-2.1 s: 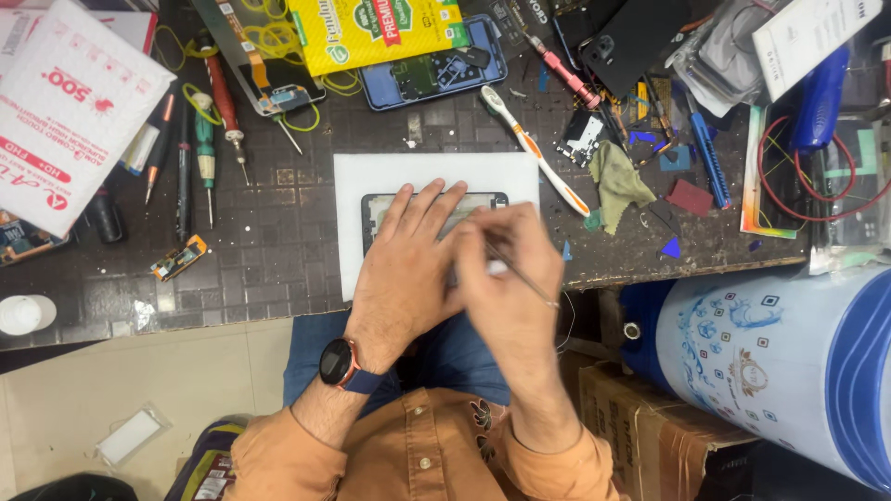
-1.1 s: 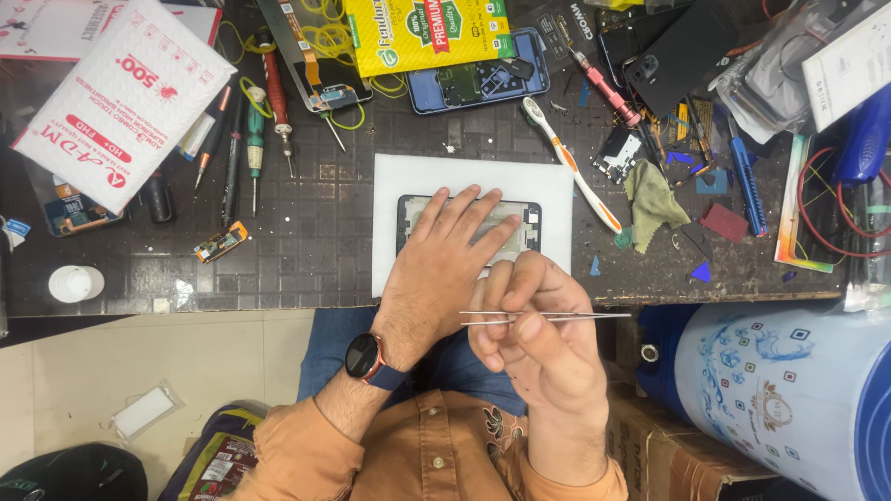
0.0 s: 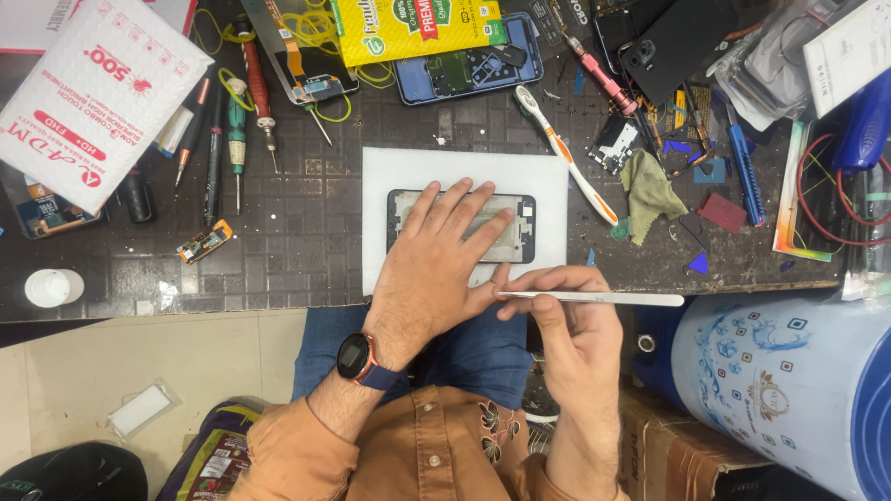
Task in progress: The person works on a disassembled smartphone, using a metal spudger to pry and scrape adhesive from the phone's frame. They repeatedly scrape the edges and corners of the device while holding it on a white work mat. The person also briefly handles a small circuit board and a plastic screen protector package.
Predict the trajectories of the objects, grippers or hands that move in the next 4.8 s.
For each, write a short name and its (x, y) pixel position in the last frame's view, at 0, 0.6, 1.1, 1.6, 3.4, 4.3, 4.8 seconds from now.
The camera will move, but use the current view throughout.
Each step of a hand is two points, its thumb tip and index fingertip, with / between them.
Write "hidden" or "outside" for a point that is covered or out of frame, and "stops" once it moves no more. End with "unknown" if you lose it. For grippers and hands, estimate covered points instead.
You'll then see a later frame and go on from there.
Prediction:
metal tweezers: (590, 298) (593, 305) (613, 261) (610, 259) (623, 264) (616, 267) (610, 271)
white padded envelope with red print: (97, 97) (97, 97) (97, 97) (40, 101) hidden hidden hidden
left hand: (505, 268)/(505, 209) (505, 268)/(511, 212) (212, 152)/(106, 74) (200, 87)/(128, 6) unknown
right hand: (541, 293)/(543, 281) (555, 299)/(559, 288) (576, 254)/(578, 243) (576, 253)/(576, 244) (587, 257)/(591, 246) (578, 261)/(581, 252) (573, 263)/(572, 254)

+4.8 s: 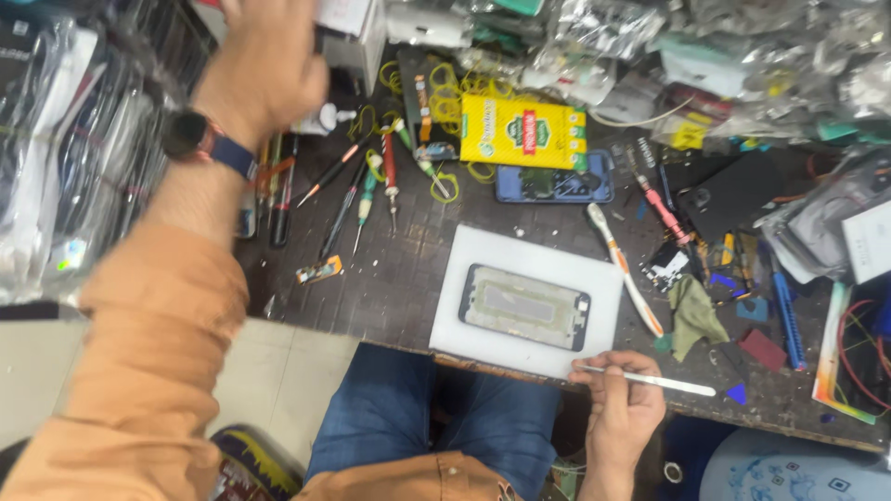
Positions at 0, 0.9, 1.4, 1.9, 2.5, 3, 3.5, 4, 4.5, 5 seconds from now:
metal tweezers: (647, 380) (627, 374) (625, 377) (628, 379) (625, 381) (623, 381) (625, 381) (734, 240) (710, 227) (777, 227)
yellow screen protector package: (523, 132) (523, 104) outside (271, 28) outside outside (370, 7) stops
black phone back cover: (729, 195) (729, 195) (729, 195) (729, 195) (729, 195) (729, 195) (729, 195) (729, 195) (727, 198) (763, 193)
right hand: (613, 364)/(613, 355) (600, 353)/(598, 346) (595, 366)/(593, 357) (597, 366)/(594, 357) (592, 367)/(589, 358) (594, 368)/(591, 360) (600, 371)/(593, 364) (711, 259)/(732, 256) (691, 253)/(725, 236) (769, 232)/(789, 233)

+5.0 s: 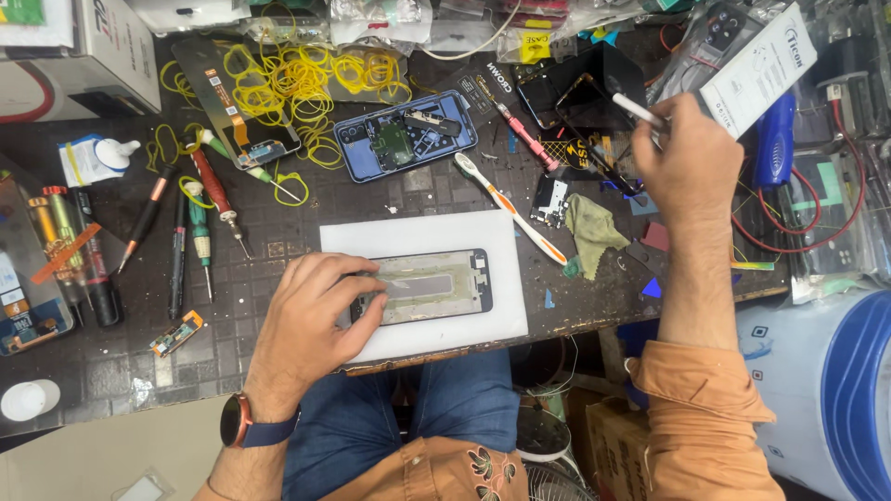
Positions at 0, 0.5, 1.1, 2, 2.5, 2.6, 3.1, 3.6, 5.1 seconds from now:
metal tweezers: (646, 114) (460, 121) (400, 116) (472, 71) (613, 285) (583, 296) (555, 315) (572, 310) (526, 340)
black phone frame with metal plate: (419, 287) (416, 287) (415, 287) (419, 287) (419, 291) (418, 291) (416, 291) (408, 300) (401, 301)
black phone back cover: (624, 84) (597, 117) stops
left hand: (380, 301)/(376, 288) (381, 301)/(376, 288) (383, 300)/(374, 291) (392, 314)/(382, 277) (403, 333)/(384, 262) (401, 332)/(384, 262) (400, 333)/(383, 263) (399, 338)/(361, 262) (399, 346)/(367, 252)
right hand: (640, 122)/(658, 116) (477, 164)/(478, 104) (433, 183)/(420, 107) (486, 93)/(471, 73) (578, 282)/(588, 273) (560, 295)/(566, 284) (551, 324)/(546, 305) (525, 311)/(540, 297) (492, 321)/(498, 317)

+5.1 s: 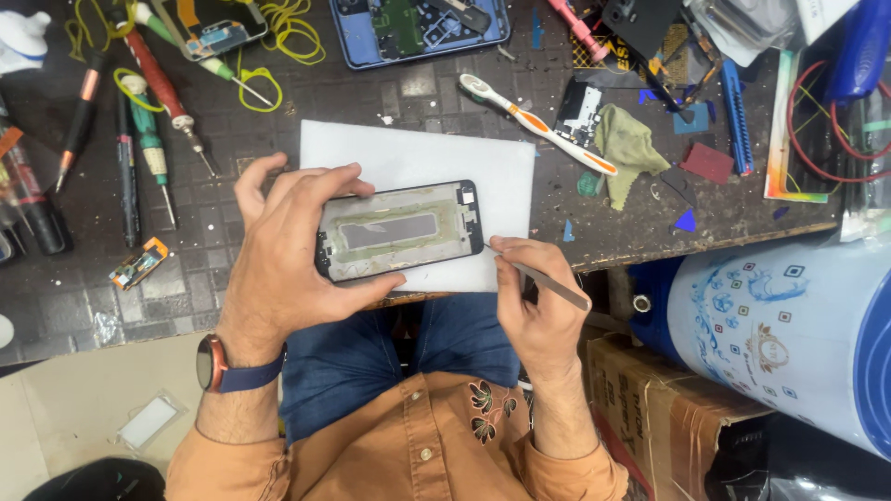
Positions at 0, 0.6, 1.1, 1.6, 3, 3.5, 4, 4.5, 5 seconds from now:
metal tweezers: (540, 277) (567, 261) (632, 242) (646, 220) (663, 85) (652, 1) outside (663, 23) outside
black phone frame with metal plate: (398, 231) (403, 228) (392, 183) (325, 139) (392, 219) stops
white foam mat: (415, 209) (414, 211) (417, 173) (368, 135) (402, 203) stops
black phone back cover: (640, 17) (640, 17) (640, 17) (640, 17) (640, 17) outside outside outside outside
olive green cloth: (628, 150) (628, 150) (628, 150) (628, 150) (637, 129) (644, 112) (664, 91) (691, 74) (721, 55)
left hand: (396, 281)/(356, 171) (402, 295)/(386, 176) (369, 232)/(361, 175) (298, 220)/(278, 165) (389, 262)/(387, 199) stops
right hand: (502, 255)/(509, 251) (520, 254)/(536, 247) (602, 247)/(601, 236) (618, 219)/(617, 208) (658, 88)/(672, 85) (631, 50)/(665, 18) (697, 31)/(730, 2) (681, 38)/(698, 24) outside

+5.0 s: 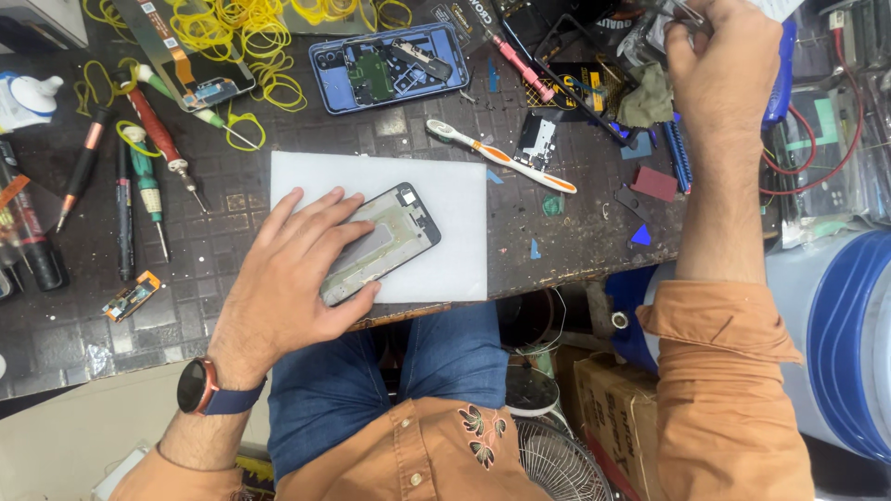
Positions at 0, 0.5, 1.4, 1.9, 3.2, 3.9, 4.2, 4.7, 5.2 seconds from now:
metal tweezers: (693, 17) (626, 109) (646, 105) (649, 103) (550, 176) (504, 143) (437, 94) (451, 105) (454, 98)
black phone frame with metal plate: (372, 246) (372, 246) (372, 246) (372, 246) (366, 248) (344, 255) (333, 257) stops
white and orange toothbrush: (500, 156) (500, 156) (500, 156) (500, 156) (501, 155) (562, 127) stops
phone display with orange flex cable: (185, 47) (185, 47) (185, 47) (185, 47) (185, 47) (185, 47) (185, 47) (160, 2) (161, 34)
left hand: (373, 284)/(367, 226) (372, 284)/(366, 226) (373, 284)/(367, 226) (373, 282)/(366, 224) (369, 290)/(365, 228) (374, 296)/(367, 233) (315, 232)/(295, 181) (204, 65)/(194, 47) unknown
right hand: (679, 36)/(684, 12) (611, 145)/(630, 125) (630, 117)/(641, 108) (641, 112)/(654, 119) (535, 200)/(554, 173) (496, 154)/(501, 130) (458, 102)/(442, 68) (459, 107)/(447, 78) (461, 100)/(456, 79)

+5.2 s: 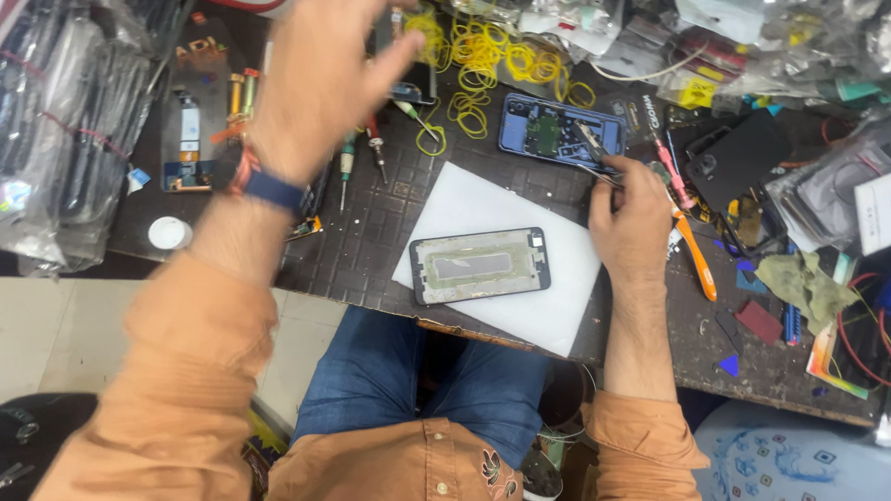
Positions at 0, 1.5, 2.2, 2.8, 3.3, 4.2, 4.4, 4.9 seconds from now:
metal tweezers: (599, 175) (617, 182) (622, 180) (357, 149) (347, 133) (329, 102) (340, 151) hidden
phone display with white-labelled flex cable: (194, 128) (193, 86) (139, 63) (61, 103) (58, 168) (133, 87) (153, 72) (164, 100)
clear plastic sleeve with orange strip: (203, 111) (208, 78) (163, 43) (163, 60) (147, 69) outside (207, 3) (265, 176)
right hand: (605, 179)/(608, 161) (621, 176)/(624, 179) (621, 176)/(624, 176) (371, 145)/(375, 131) (211, 61)/(187, 53) (315, 37)/(300, 32) (331, 88)/(316, 89) (349, 190)/(330, 160)

